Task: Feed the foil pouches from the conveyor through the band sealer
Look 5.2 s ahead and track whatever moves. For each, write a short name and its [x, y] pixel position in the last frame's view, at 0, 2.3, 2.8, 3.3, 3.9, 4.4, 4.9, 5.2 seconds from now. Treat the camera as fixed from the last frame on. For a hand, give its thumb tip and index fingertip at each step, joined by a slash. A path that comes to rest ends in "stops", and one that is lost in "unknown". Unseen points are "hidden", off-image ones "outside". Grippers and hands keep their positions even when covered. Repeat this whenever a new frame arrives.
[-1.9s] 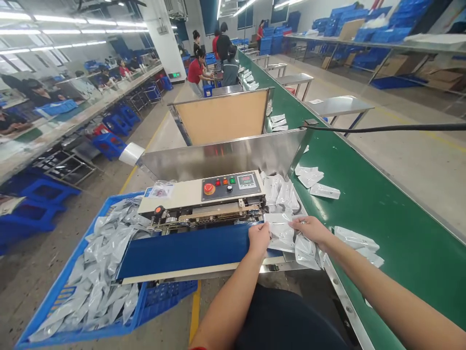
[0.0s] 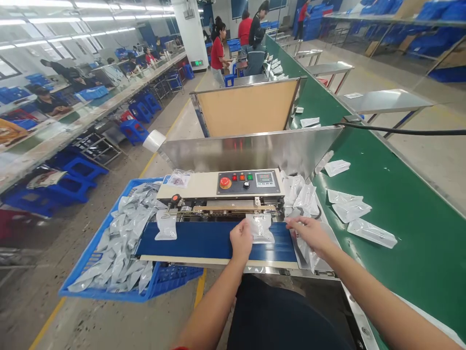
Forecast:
white foil pouch: [307, 253] [238, 222] hidden hidden hidden hidden hidden hidden
white foil pouch: hidden outside outside [392, 329] [312, 239] [287, 226] [248, 224] [248, 224]
white foil pouch: hidden outside outside outside [335, 288] [312, 242] [297, 248] [285, 235]
white foil pouch: hidden outside outside outside [352, 296] [331, 257] [315, 261] [313, 255]
left hand: [248, 218]/[248, 223] [259, 229]/[255, 225] [337, 247]/[325, 242] [308, 249]/[300, 246] [302, 236]/[308, 239] [279, 217]/[279, 225] [265, 235]/[261, 228] [281, 229]/[285, 223]
right hand: [285, 219]/[288, 226] outside outside unknown

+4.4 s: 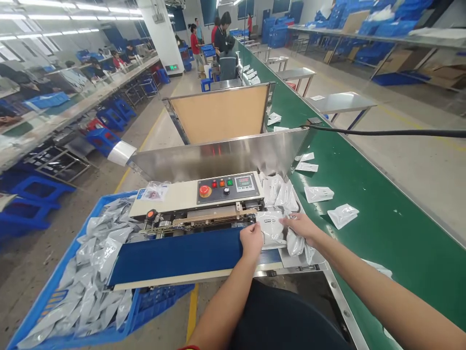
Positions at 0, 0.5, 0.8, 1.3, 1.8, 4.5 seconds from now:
white foil pouch: [270, 227] [232, 232] [232, 232] [232, 232] [232, 232] hidden
white foil pouch: [294, 241] [281, 249] [268, 238] [273, 231] [236, 235] hidden
white foil pouch: [312, 253] [297, 260] [295, 254] [304, 255] [287, 253] hidden
left hand: [262, 220]/[263, 228] [249, 242]/[245, 234] [263, 233]/[267, 225] [263, 222]/[262, 240] [239, 240]/[231, 230] [300, 244]/[294, 242]
right hand: [277, 218]/[285, 219] [272, 220]/[275, 225] [276, 222]/[272, 220] [280, 223]/[285, 229] [273, 220]/[273, 226] outside

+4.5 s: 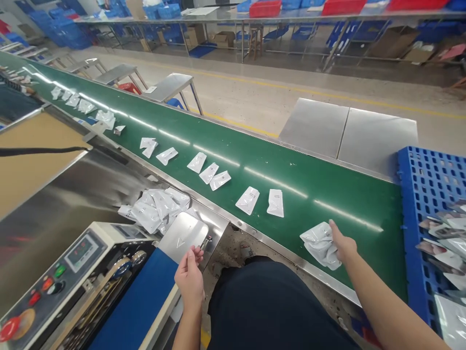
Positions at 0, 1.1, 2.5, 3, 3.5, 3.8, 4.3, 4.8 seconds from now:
white foil pouch: [316, 238] outside hidden hidden hidden hidden hidden hidden
white foil pouch: hidden [192, 268] [156, 290] [158, 274] [163, 269] [136, 310] stops
white foil pouch: hidden [207, 277] [175, 296] [184, 287] [186, 263] [182, 274] [154, 286] [176, 259]
white foil pouch: hidden [215, 269] [180, 293] [191, 284] [192, 258] [189, 269] [186, 282] [200, 254]
left hand: [191, 249]/[194, 247] [160, 267]/[171, 260] [142, 320]/[144, 300] [139, 289]/[162, 274] [149, 267]/[158, 268] [113, 334]/[126, 320] [147, 295]/[159, 277] [156, 261]/[170, 268]
right hand: [322, 221]/[327, 227] [168, 260]/[179, 243] [130, 279]/[151, 278] [148, 274]/[174, 263] [148, 261]/[167, 249] [148, 262]/[166, 257] [146, 276]/[165, 261] [169, 248]/[182, 244]

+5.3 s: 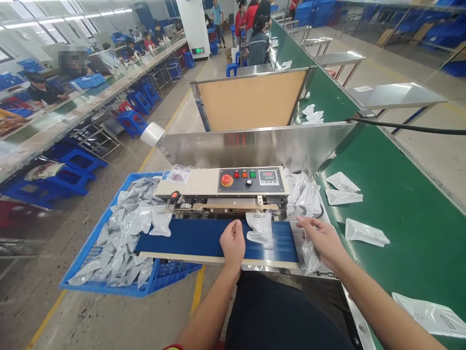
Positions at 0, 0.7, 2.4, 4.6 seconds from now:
white foil pouch: [309, 255] [297, 235] hidden hidden
white foil pouch: hidden hidden outside [307, 241]
left hand: [245, 221]/[246, 221] [294, 229]/[296, 228] [354, 277]/[346, 273] [288, 233]/[294, 236]
right hand: [295, 215]/[295, 222] [302, 230]/[299, 229] unknown

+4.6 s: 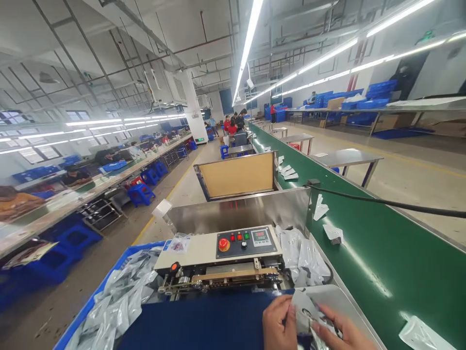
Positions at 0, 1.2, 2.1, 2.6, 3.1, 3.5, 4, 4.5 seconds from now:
white foil pouch: [315, 311] [257, 298] [257, 298] [257, 298] [257, 298] hidden hidden hidden
white foil pouch: hidden [300, 306] [278, 294] [159, 288] stops
white foil pouch: hidden [321, 338] [313, 322] [295, 303] [308, 304] [278, 295] [240, 298] [240, 298]
white foil pouch: hidden [347, 348] [338, 328] [337, 333] outside [332, 329] [299, 301] [298, 298]
left hand: [291, 300]/[302, 307] [282, 312]/[276, 299] [270, 284]/[276, 307] [291, 293]/[293, 291] [297, 285]/[301, 296] [266, 283]/[266, 290] [294, 295]/[298, 294] [283, 283]/[289, 296]
right hand: [314, 317]/[306, 312] [294, 284]/[297, 293] [294, 283]/[303, 294] [299, 277]/[299, 277] [314, 293]/[321, 301] unknown

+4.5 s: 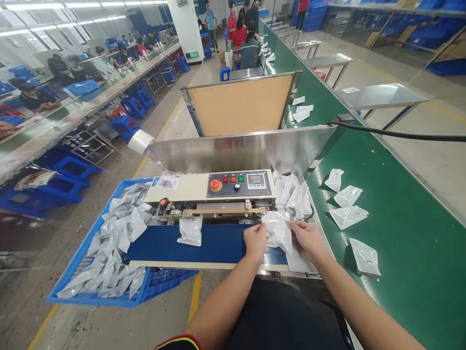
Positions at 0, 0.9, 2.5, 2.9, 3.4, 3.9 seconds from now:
white foil pouch: hidden [456, 304] outside [446, 335] [311, 274] [297, 241]
white foil pouch: hidden outside outside [401, 349] [345, 288] [308, 249]
white foil pouch: hidden outside outside outside [370, 306] [327, 262]
left hand: [267, 219]/[269, 228] [345, 254]/[333, 247] [316, 259]/[308, 254] [353, 307]/[354, 279] [305, 270]/[299, 258] [284, 222]/[281, 238]
right hand: [283, 219]/[285, 226] outside outside/[419, 349] [389, 304]/[385, 312] [303, 254]/[298, 255] [302, 228]/[308, 234]

